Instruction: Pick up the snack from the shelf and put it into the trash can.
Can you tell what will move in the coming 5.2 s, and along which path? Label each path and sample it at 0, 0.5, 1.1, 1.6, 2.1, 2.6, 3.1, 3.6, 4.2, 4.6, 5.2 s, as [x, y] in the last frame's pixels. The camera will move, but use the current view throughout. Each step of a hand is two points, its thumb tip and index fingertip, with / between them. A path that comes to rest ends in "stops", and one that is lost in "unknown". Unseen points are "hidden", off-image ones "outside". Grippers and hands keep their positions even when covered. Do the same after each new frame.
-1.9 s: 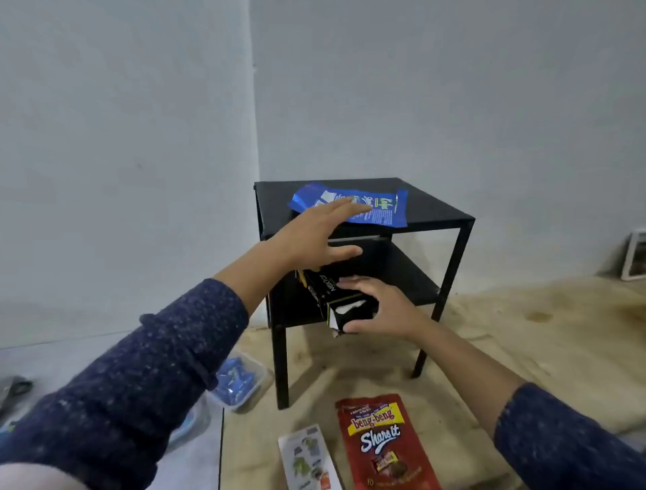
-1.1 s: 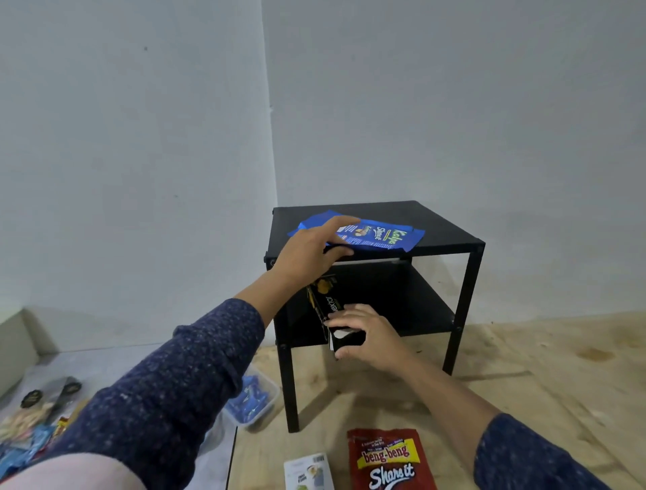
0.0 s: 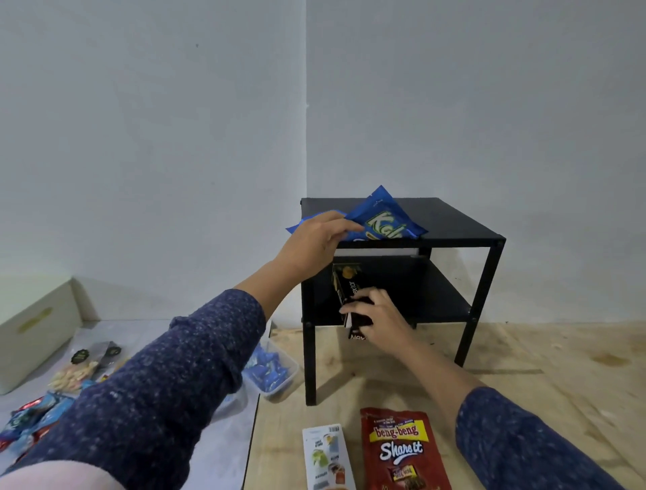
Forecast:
blue Kalpa snack pouch: [365, 222] [321, 219] [18, 322] outside hidden hidden hidden hidden hidden hidden hidden
black snack box: [350, 295] [330, 325] [58, 402] outside outside hidden hidden hidden hidden hidden hidden
left hand: [340, 233]/[359, 228] [282, 246]/[298, 225] outside outside unknown
right hand: [361, 326]/[340, 308] [330, 365]/[329, 327] [35, 411]/outside outside unknown

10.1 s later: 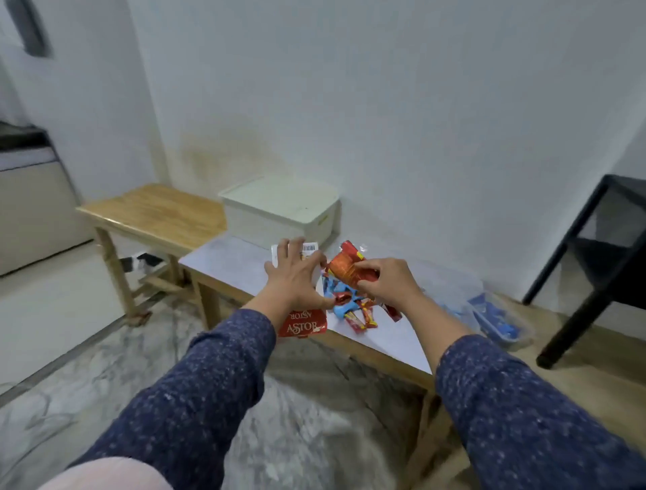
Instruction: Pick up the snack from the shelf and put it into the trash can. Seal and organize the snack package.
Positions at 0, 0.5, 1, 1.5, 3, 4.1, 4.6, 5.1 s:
white and red Astor box: [300, 293] [102, 284] outside outside hidden hidden hidden hidden
red Beng-Beng snack pouch: [357, 273] [160, 245] outside outside hidden hidden hidden hidden
left hand: [332, 302]/[324, 261] [145, 275]/[118, 248] outside outside outside outside [83, 161]/[73, 155] [274, 181]/[275, 174]
right hand: [359, 286]/[354, 267] [163, 257]/[156, 244] outside outside outside outside [117, 154]/[123, 143] [298, 178]/[307, 170]

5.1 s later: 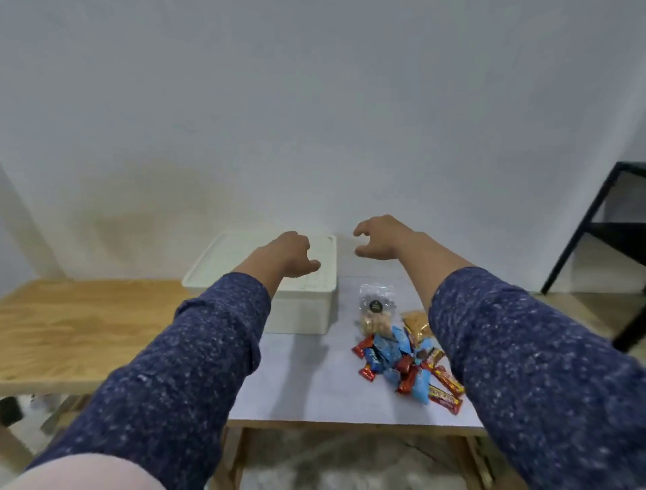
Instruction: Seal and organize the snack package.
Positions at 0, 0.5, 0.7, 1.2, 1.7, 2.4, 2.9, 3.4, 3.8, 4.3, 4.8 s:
clear bag of round cream and pink snacks: [376, 316] [376, 316] [376, 316] [381, 317] [405, 265] [434, 225] [431, 225] [433, 228] [437, 232] [431, 229] [429, 238]
left hand: [319, 261]/[305, 246] [388, 278]/[380, 264] [380, 285]/[370, 268] [375, 290]/[370, 284] [387, 249]/[388, 249] [413, 198]/[418, 198] [421, 198]/[424, 197] [431, 200]/[430, 199] [435, 203]/[433, 203] [422, 200]/[424, 200] [426, 218]/[421, 207]
right hand: [357, 249]/[355, 231] [406, 282]/[407, 271] [397, 288]/[398, 277] [399, 295]/[397, 295] [417, 245]/[418, 245] [448, 200]/[450, 199] [440, 200]/[442, 200] [436, 203]/[436, 203] [436, 207]/[438, 205] [432, 206]/[435, 191] [436, 225]/[431, 214]

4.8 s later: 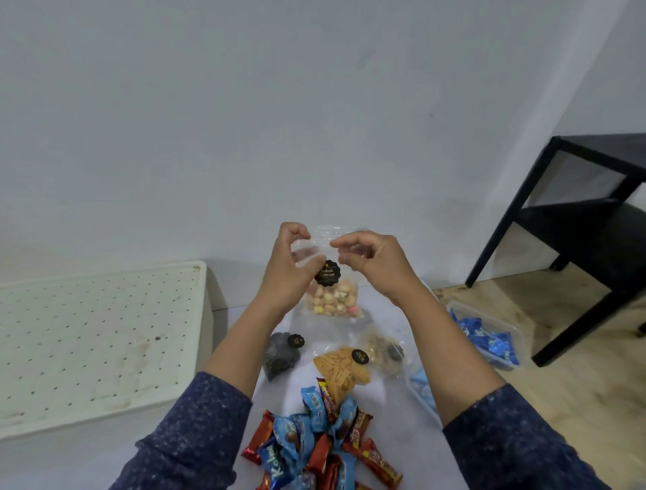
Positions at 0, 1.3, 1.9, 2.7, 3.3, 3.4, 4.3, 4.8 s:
clear bag of round cream and pink snacks: [331, 283] [358, 285] stops
clear bag of orange stick snacks: [343, 367] [343, 367] [343, 367] [358, 317] [345, 305] [339, 307] stops
left hand: [323, 252]/[312, 236] [356, 276]/[349, 265] [379, 329]/[372, 322] [340, 280]/[339, 279] [314, 256]/[321, 259] [315, 253]/[322, 257] [338, 256]/[334, 254] [328, 258]/[328, 255]
right hand: [340, 258]/[331, 244] [376, 268]/[364, 263] [392, 325]/[391, 321] [383, 281]/[383, 283] [362, 249]/[364, 253] [356, 254]/[357, 259] [341, 256]/[341, 258] [338, 261]/[338, 256]

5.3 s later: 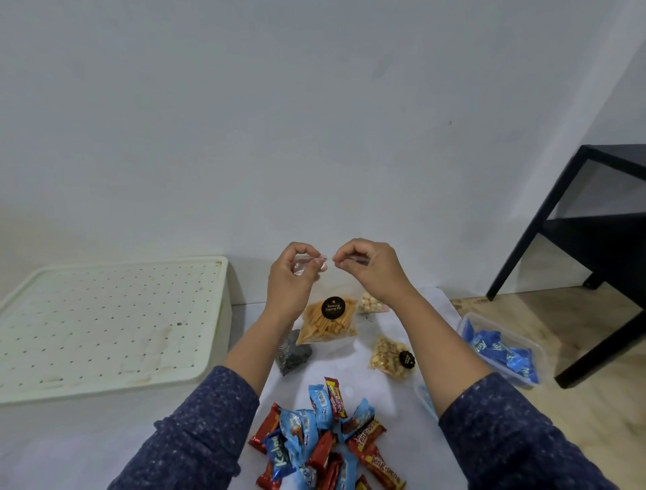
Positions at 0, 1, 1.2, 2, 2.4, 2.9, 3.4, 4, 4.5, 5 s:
clear bag of orange stick snacks: [330, 310] [340, 302] [337, 305] [334, 292] [330, 295] stops
clear bag of dark snacks: [293, 352] [293, 352] [293, 352] [293, 352] [293, 352] [293, 352] [297, 369] [300, 348] [320, 296] [351, 280]
left hand: [322, 258]/[320, 258] [330, 281]/[331, 264] [328, 288]/[331, 278] [324, 286]/[324, 276] [319, 317]/[315, 302] [310, 334]/[299, 320] [306, 340]/[297, 331] [308, 313]/[295, 323] [307, 254]/[307, 256] [321, 235]/[329, 238]
right hand: [338, 264]/[335, 261] [350, 281]/[343, 269] [348, 281]/[342, 273] [359, 273]/[346, 265] [357, 306]/[358, 299] [340, 341]/[345, 335] [339, 339]/[331, 324] [330, 315]/[320, 305] [349, 256]/[350, 256] [373, 235]/[374, 238]

